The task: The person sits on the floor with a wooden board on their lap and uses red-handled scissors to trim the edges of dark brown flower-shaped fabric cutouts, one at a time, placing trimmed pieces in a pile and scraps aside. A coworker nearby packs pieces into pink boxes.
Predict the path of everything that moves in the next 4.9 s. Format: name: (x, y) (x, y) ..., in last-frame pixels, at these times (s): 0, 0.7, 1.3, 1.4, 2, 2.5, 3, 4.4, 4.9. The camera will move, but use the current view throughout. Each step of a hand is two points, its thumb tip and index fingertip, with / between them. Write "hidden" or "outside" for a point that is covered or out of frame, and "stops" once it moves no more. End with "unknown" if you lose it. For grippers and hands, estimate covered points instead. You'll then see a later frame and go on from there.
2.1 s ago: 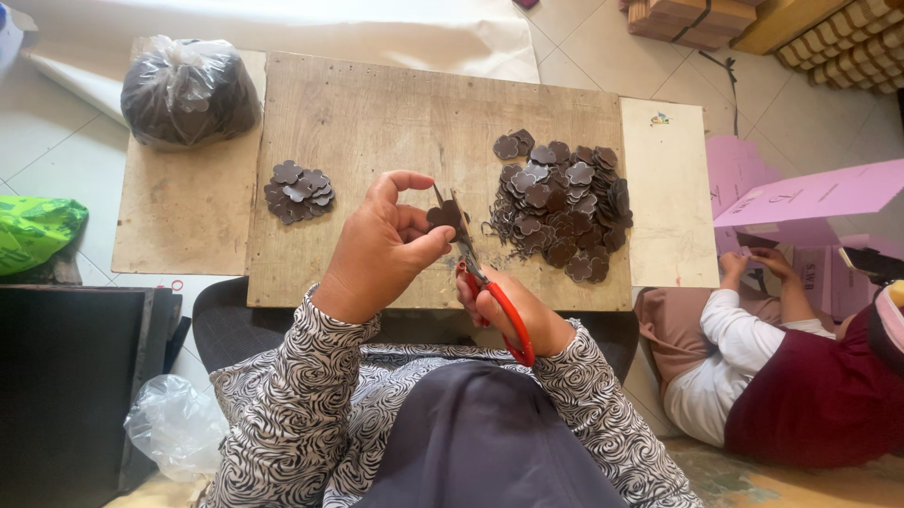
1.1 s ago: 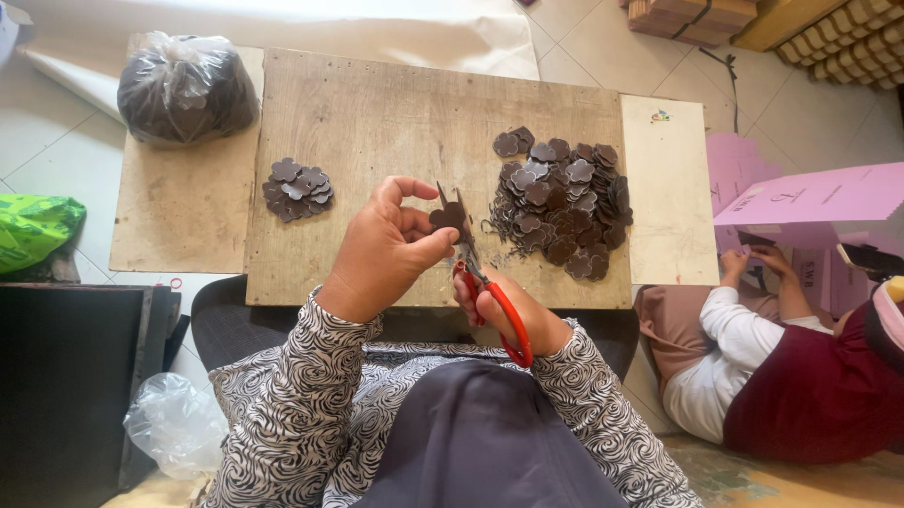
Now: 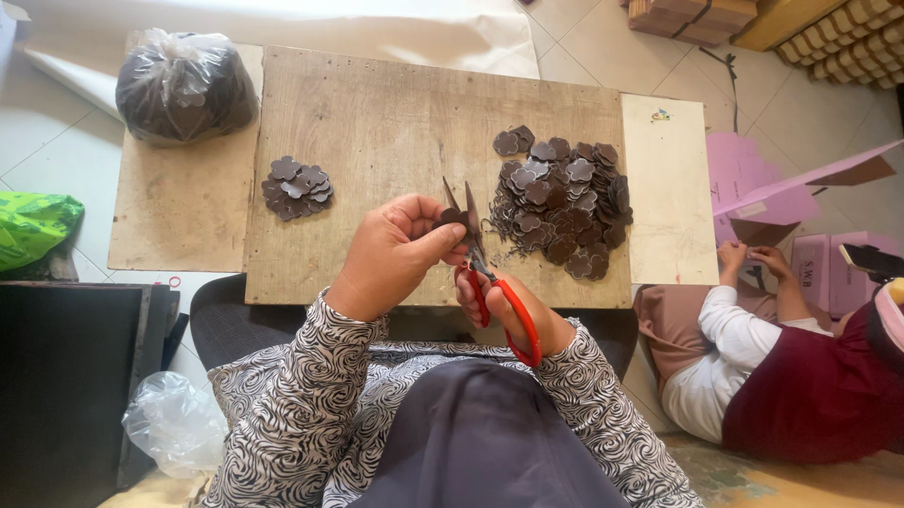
right hand: (495, 294)/(472, 301) (496, 296)/(453, 285) (497, 298)/(454, 291) (497, 297)/(455, 291) (488, 302)/(451, 299) (479, 302)/(447, 295) stops

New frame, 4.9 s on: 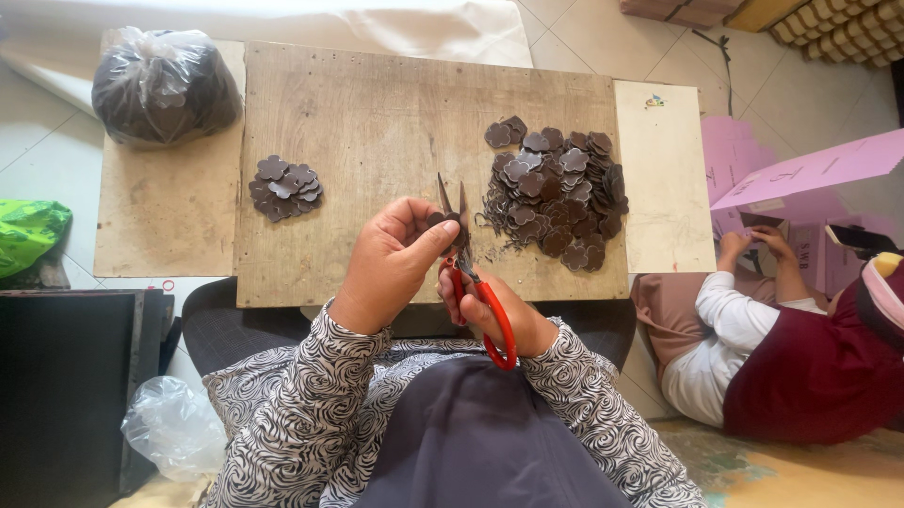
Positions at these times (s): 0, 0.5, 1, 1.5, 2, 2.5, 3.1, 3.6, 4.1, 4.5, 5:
dark brown flower-shaped cutout: (446, 227) (448, 230) (451, 230) (449, 229) (457, 225) (470, 225) (467, 225) (453, 225) (442, 228) (438, 227) (434, 222)
left hand: (447, 225)/(446, 225) (446, 231)/(447, 228) (448, 228)/(450, 228) (448, 227)/(448, 226) (455, 225)/(453, 227) (464, 228)/(465, 228) (461, 226)/(461, 224) (448, 219)/(452, 217) (440, 221)/(445, 220) (435, 218)/(440, 219) (429, 215)/(436, 218)
right hand: (469, 303)/(441, 292) (479, 310)/(443, 297) (486, 309)/(441, 295) (481, 296)/(451, 297) (471, 289)/(450, 289) (473, 281)/(451, 287) (475, 278)/(453, 288) (473, 283)/(454, 295) (467, 284)/(457, 298) (467, 287)/(462, 305) (466, 288)/(462, 308)

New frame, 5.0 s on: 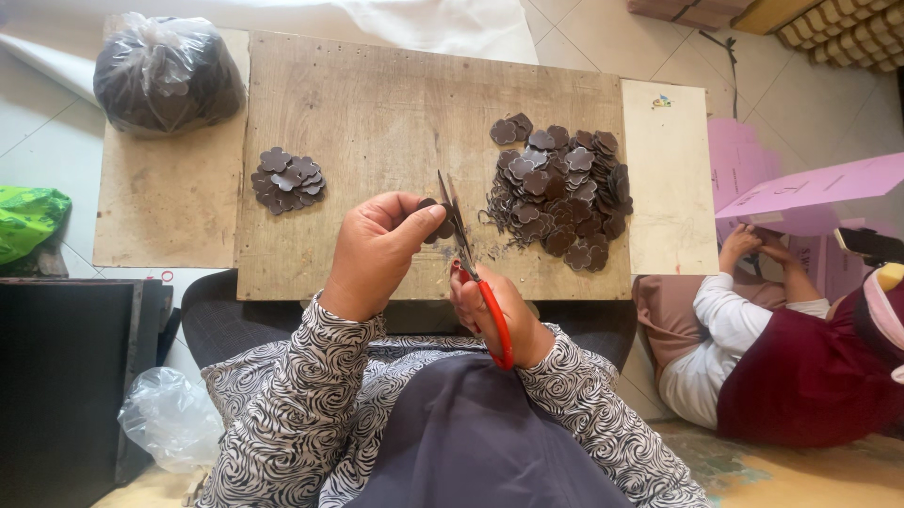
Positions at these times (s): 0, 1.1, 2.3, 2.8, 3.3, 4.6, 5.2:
red-handled scissors: (465, 260) (459, 264) (467, 258) (489, 243) (520, 232) (572, 249) (581, 247)
dark brown flower-shaped cutout: (438, 219) (424, 216) (435, 199) (431, 195) (336, 183) hidden hidden
left hand: (434, 211)/(440, 215) (427, 209)/(433, 212) (435, 210)/(434, 193) (440, 214)/(436, 189) (333, 177)/(331, 173) (504, 177)/(496, 161) (556, 193)/(559, 159)
right hand: (469, 285)/(464, 305) (460, 287)/(455, 306) (469, 283)/(460, 301) (492, 254)/(475, 285) (516, 247)/(498, 267) (562, 253)/(540, 264) (565, 247)/(548, 261)

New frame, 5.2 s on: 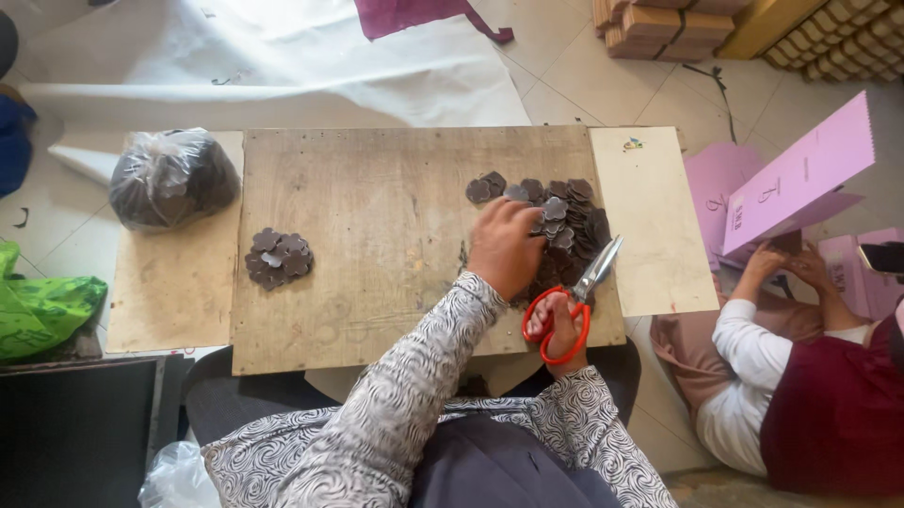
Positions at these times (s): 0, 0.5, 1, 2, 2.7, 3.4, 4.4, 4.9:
red-handled scissors: (581, 291) (573, 296) (576, 298) (575, 289) (573, 288) (597, 236) (606, 260) (541, 271)
left hand: (543, 242)/(542, 210) outside outside (503, 244)/(497, 215) (485, 232)/(511, 216) (493, 254)/(505, 238) (494, 256)/(501, 244) (481, 249)/(482, 228)
right hand: (564, 292)/(550, 307) (554, 298)/(545, 317) (551, 299)/(544, 316) (558, 287)/(558, 304) (549, 287)/(546, 308) (526, 254)/(542, 252) (540, 270)/(554, 275) (489, 312)/(497, 296)

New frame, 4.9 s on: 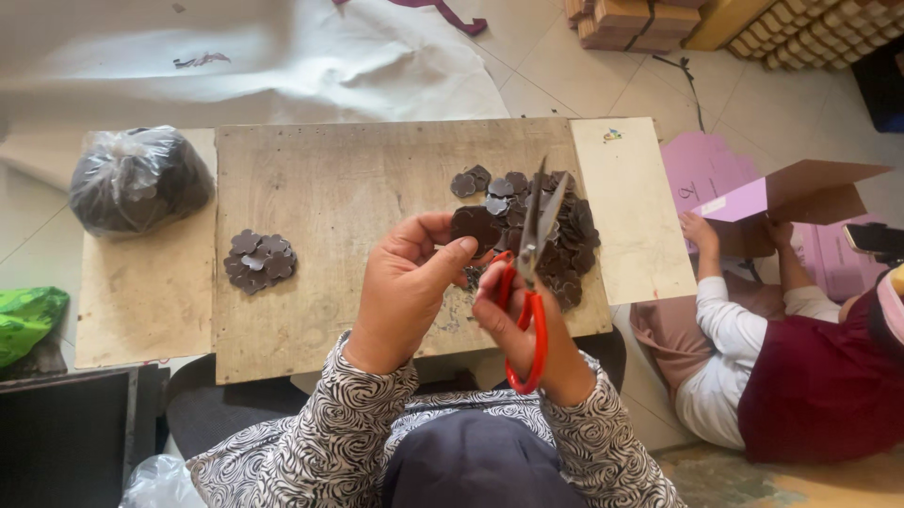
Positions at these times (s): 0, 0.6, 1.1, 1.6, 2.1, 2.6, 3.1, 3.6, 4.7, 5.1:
red-handled scissors: (527, 264) (489, 286) stops
left hand: (468, 245)/(468, 223) (466, 238)/(455, 230) (464, 238)/(456, 233) (469, 236)/(459, 234) (462, 236)/(452, 231) (458, 238)/(448, 234) (461, 247)/(451, 243) (460, 244)/(450, 242) (468, 250)/(460, 249) (466, 247)/(467, 247)
right hand: (478, 307)/(485, 291) (460, 336)/(457, 307) (482, 316)/(462, 307) (495, 312)/(466, 315) (490, 313)/(469, 322) (488, 317)/(469, 324) (487, 325)/(460, 317) (488, 322)/(469, 324) (503, 330)/(461, 317) (500, 328)/(458, 311)

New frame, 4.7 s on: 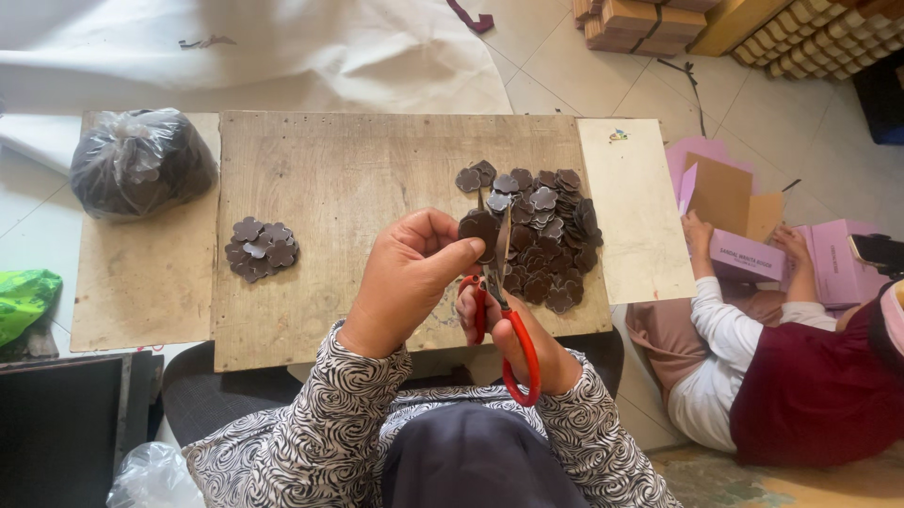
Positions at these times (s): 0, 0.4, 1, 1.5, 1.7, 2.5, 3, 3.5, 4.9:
left hand: (474, 245)/(466, 244) (473, 241)/(473, 242) (478, 245)/(479, 244) (483, 249)/(482, 252) (485, 249)/(485, 249) (484, 249)/(485, 248) (485, 251)/(485, 249) (484, 253)/(484, 251) (484, 260)/(486, 257)
right hand: (508, 326)/(464, 312) (505, 324)/(461, 306) (513, 324)/(459, 305) (511, 335)/(459, 302) (514, 337)/(457, 307) (505, 341)/(455, 320) (504, 344)/(456, 318) (504, 345)/(456, 318) (516, 344)/(474, 325)

